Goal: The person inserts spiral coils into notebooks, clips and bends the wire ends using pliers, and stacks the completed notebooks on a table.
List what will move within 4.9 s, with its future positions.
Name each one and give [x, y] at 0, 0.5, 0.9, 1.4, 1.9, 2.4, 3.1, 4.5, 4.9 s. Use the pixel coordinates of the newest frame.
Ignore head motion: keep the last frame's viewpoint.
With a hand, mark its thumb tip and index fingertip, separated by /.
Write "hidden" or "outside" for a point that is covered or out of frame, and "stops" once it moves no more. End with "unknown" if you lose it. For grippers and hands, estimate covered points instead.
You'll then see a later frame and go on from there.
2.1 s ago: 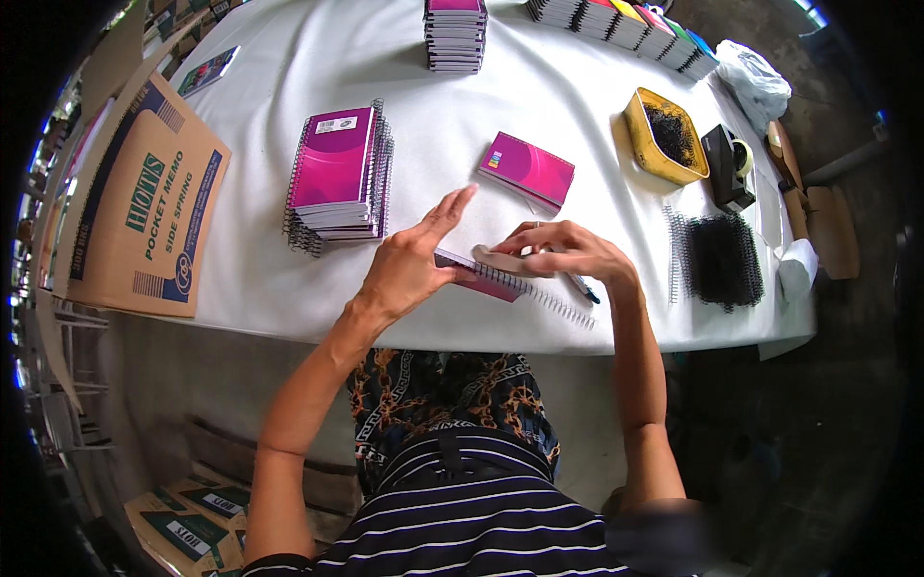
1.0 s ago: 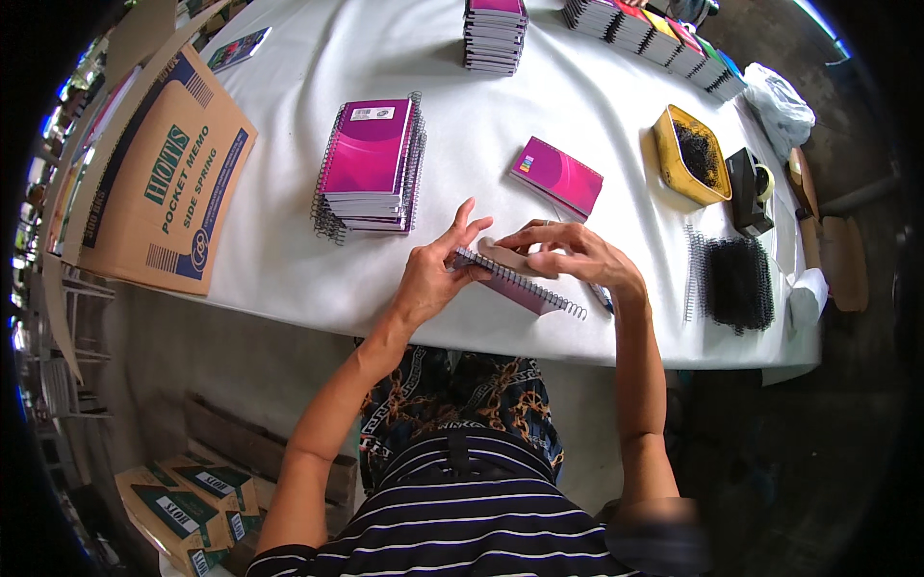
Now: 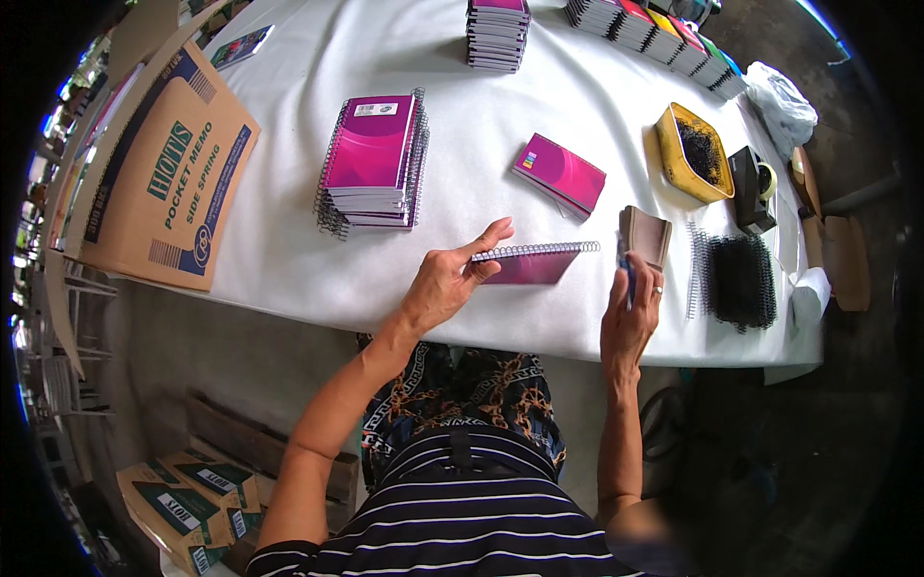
magenta pocket notebook: [525, 265] [515, 233] [517, 225] [464, 123] [361, 133] [370, 138] stops
magenta pocket notebook: [560, 173] [560, 173] [560, 173] [560, 173] [560, 173] [560, 173] [565, 172] [494, 271] [501, 271]
blue-handled pliers: [625, 268] [522, 297] [528, 293] [582, 253] [600, 261] [616, 268] stops
black spiral coil: [536, 250] [525, 231] [526, 226] [515, 123] [395, 127] [412, 126] [406, 136] stops
left hand: [504, 268]/[507, 221] [484, 262]/[502, 209] [491, 255]/[503, 203] [480, 179]/[494, 108] [403, 200]/[420, 154] [359, 123]/[342, 112] [350, 109]/[319, 45] [513, 288]/[533, 243] [523, 285]/[544, 238]
right hand: [608, 273]/[624, 252] [515, 312]/[533, 274] [518, 307]/[535, 278] [594, 249]/[579, 250] [586, 231]/[596, 211] [398, 155]/[413, 116] [586, 181]/[608, 194] [688, 234]/[699, 237] [706, 228]/[710, 223]

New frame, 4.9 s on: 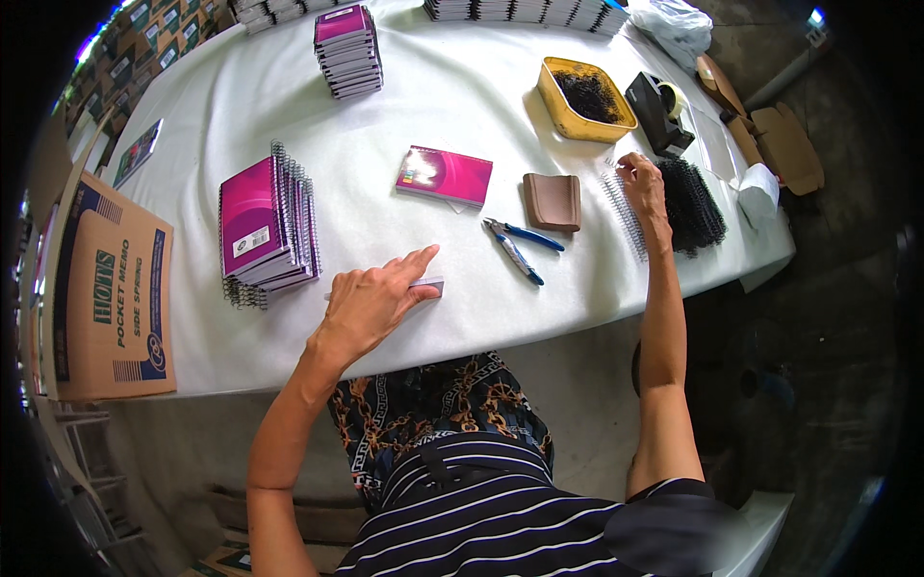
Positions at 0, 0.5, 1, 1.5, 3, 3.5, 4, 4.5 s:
brown curved pad: [552, 202] [552, 202] [552, 202] [552, 202] [454, 278] [449, 263] [435, 259] [414, 270]
black spiral coil: [625, 213] [494, 267] [496, 271] [490, 267] [494, 305] [468, 288] [458, 279] [433, 287]
left hand: [433, 294]/[438, 242] [433, 289]/[439, 240] [427, 287]/[435, 239] [431, 291]/[440, 242] [419, 310]/[429, 246] [401, 291]/[413, 227] [409, 280]/[350, 195] [409, 290]/[354, 216]
right hand: [618, 168]/[620, 162] [455, 279]/[448, 267] [461, 274]/[456, 262] [451, 282]/[452, 265] [475, 289]/[446, 275] [497, 254]/[442, 251] [452, 260]/[422, 248] [439, 266]/[414, 258]

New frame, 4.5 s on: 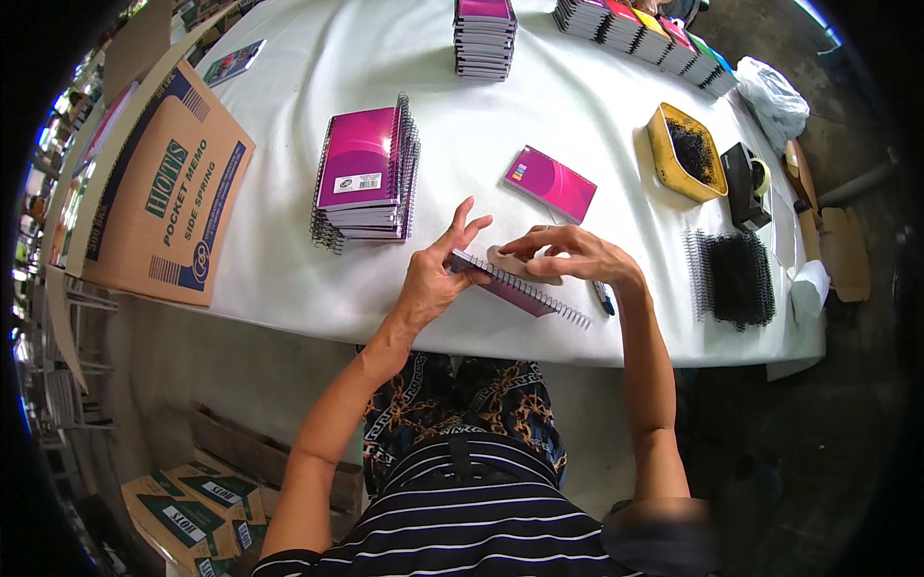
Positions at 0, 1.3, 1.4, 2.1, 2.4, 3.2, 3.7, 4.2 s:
magenta pocket notebook: [501, 286] [510, 259] [495, 246] [487, 225] [351, 96] [350, 156] stops
brown curved pad: [523, 265] [632, 232] stops
blue-handled pliers: [599, 293] [620, 264] [562, 294] [543, 301] [585, 254] [591, 265] stops
black spiral coil: [523, 287] [515, 246] [504, 241] [514, 228] [375, 87] [394, 144] stops
left hand: [496, 282]/[465, 193] [494, 273]/[496, 232] [498, 270]/[493, 218] [505, 258]/[505, 197] [387, 133]/[372, 70] [347, 157]/[331, 114] [300, 147]/[266, 97] [437, 248]/[453, 176]
right hand: [544, 269]/[509, 253] [614, 275]/[625, 246] [554, 306]/[566, 267] [549, 295]/[526, 288] [578, 255]/[583, 229] [419, 168]/[419, 163] [542, 168]/[559, 141] [556, 189]/[569, 173]

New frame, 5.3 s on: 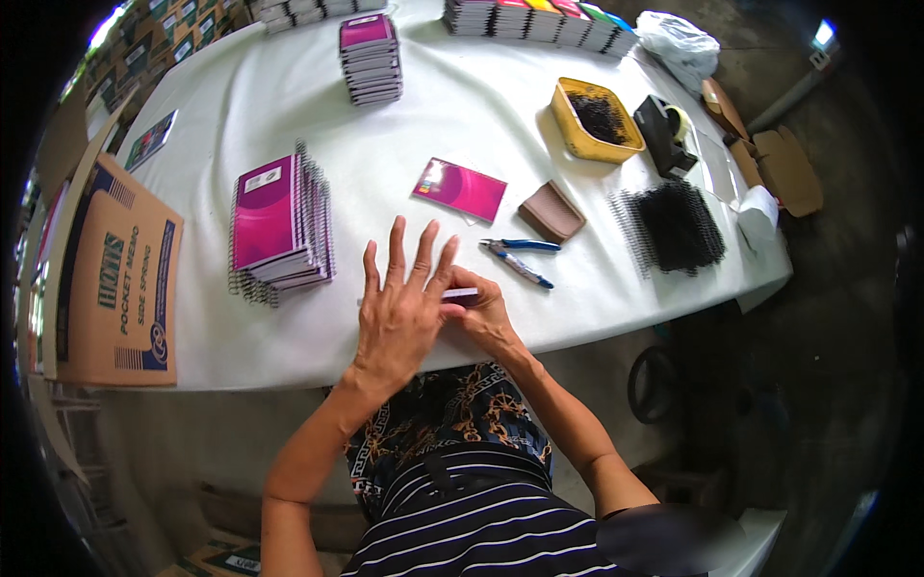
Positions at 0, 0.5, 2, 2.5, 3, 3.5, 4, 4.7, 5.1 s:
magenta pocket notebook: [437, 297] [423, 301] [423, 301] [411, 306] [421, 317] [420, 305] [420, 303] [431, 298] [437, 298]
brown curved pad: [552, 212] [552, 212] [552, 212] [552, 212] [549, 201] [462, 281] [466, 275] [458, 266] [444, 267]
black spiral coil: hidden hidden [516, 282] [505, 306] [494, 329] [497, 310] [484, 306] [467, 289] [460, 290]
left hand: [456, 306]/[447, 240] [431, 303]/[440, 265] [444, 300]/[445, 252] [457, 321]/[470, 276] [444, 326]/[470, 264] [427, 309]/[438, 234] [423, 309]/[431, 231] [424, 295]/[379, 226] [420, 295]/[386, 227]
right hand: [428, 315]/[431, 289] [613, 208]/[620, 204] [475, 291]/[477, 273] [513, 253]/[516, 241] [559, 231]/[533, 189] [491, 286]/[457, 270] [489, 287]/[450, 271] [516, 256]/[451, 260] [466, 266]/[432, 262]

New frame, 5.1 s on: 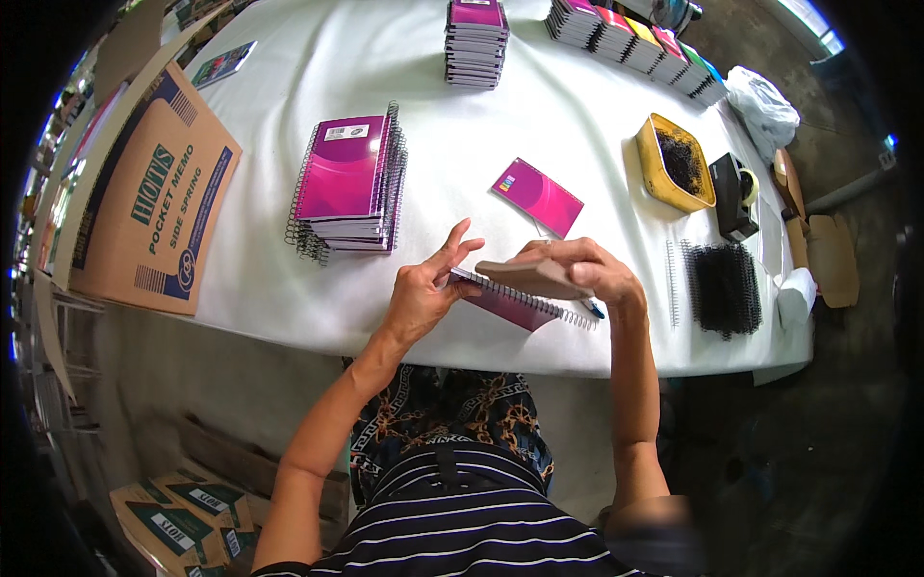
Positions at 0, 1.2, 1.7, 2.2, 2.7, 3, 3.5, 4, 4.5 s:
magenta pocket notebook: [502, 300] [494, 274] [483, 235] [477, 236] [346, 132] [342, 158] stops
magenta pocket notebook: [537, 198] [537, 198] [537, 198] [537, 198] [537, 198] [537, 198] [535, 197] [496, 281] [491, 286]
brown curved pad: [533, 277] [632, 248] stops
blue-handled pliers: [591, 306] [589, 280] [518, 315] [523, 324] [553, 255] [602, 283] stops
black spiral coil: [525, 299] [499, 255] [508, 241] [503, 241] [382, 127] [380, 152] stops
left hand: [481, 291]/[466, 215] [488, 274]/[485, 231] [495, 266]/[505, 220] [493, 264]/[504, 214] [393, 174]/[391, 106] [388, 225]/[372, 139] [484, 284]/[509, 227] [458, 291]/[456, 222] [460, 293]/[432, 209]
right hand: [545, 278]/[505, 263] [580, 294]/[590, 268] [509, 325]/[521, 287] [517, 319]/[517, 300] [564, 264]/[568, 245] [571, 232]/[575, 210] [542, 211]/[570, 191] [512, 287]/[521, 254] [500, 295]/[525, 248]

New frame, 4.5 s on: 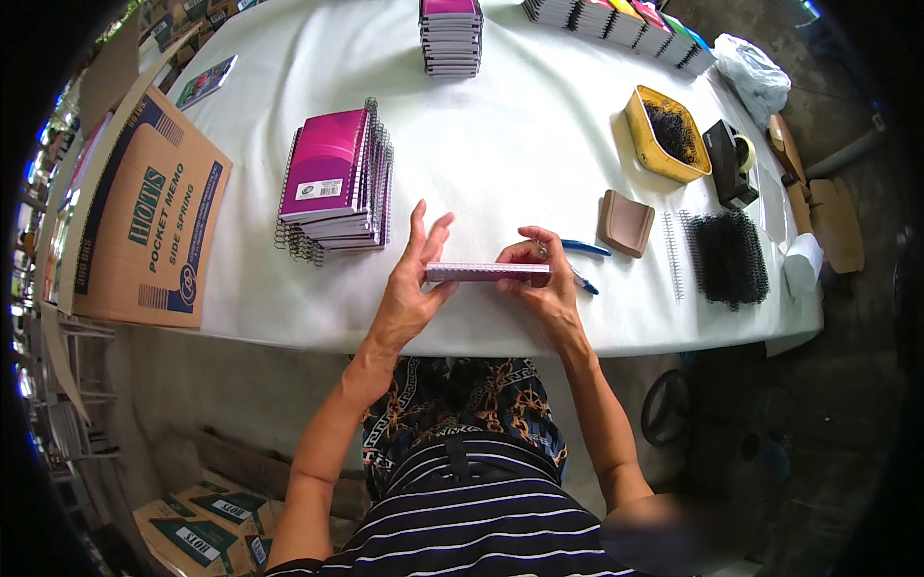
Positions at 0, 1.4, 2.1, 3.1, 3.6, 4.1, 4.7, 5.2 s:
brown curved pad: [625, 222] [625, 222] [625, 222] [629, 218] [542, 262] [541, 250] [520, 245] [508, 242]
black spiral coil: [673, 254] [587, 269] [583, 275] [568, 322] [562, 292] [555, 293] [545, 276] [519, 270]
left hand: [457, 281]/[420, 200] [512, 276]/[525, 230] [511, 275]/[522, 232] [522, 317]/[548, 265] [502, 293]/[520, 206] [479, 274]/[506, 198] [481, 265]/[447, 178] [482, 265]/[470, 198]
right hand: [496, 281]/[519, 231] [550, 266]/[543, 248] [548, 275]/[552, 259] [620, 250]/[616, 209] [560, 280]/[522, 256] [559, 265]/[517, 241] [561, 256]/[509, 233] [542, 255]/[503, 234]

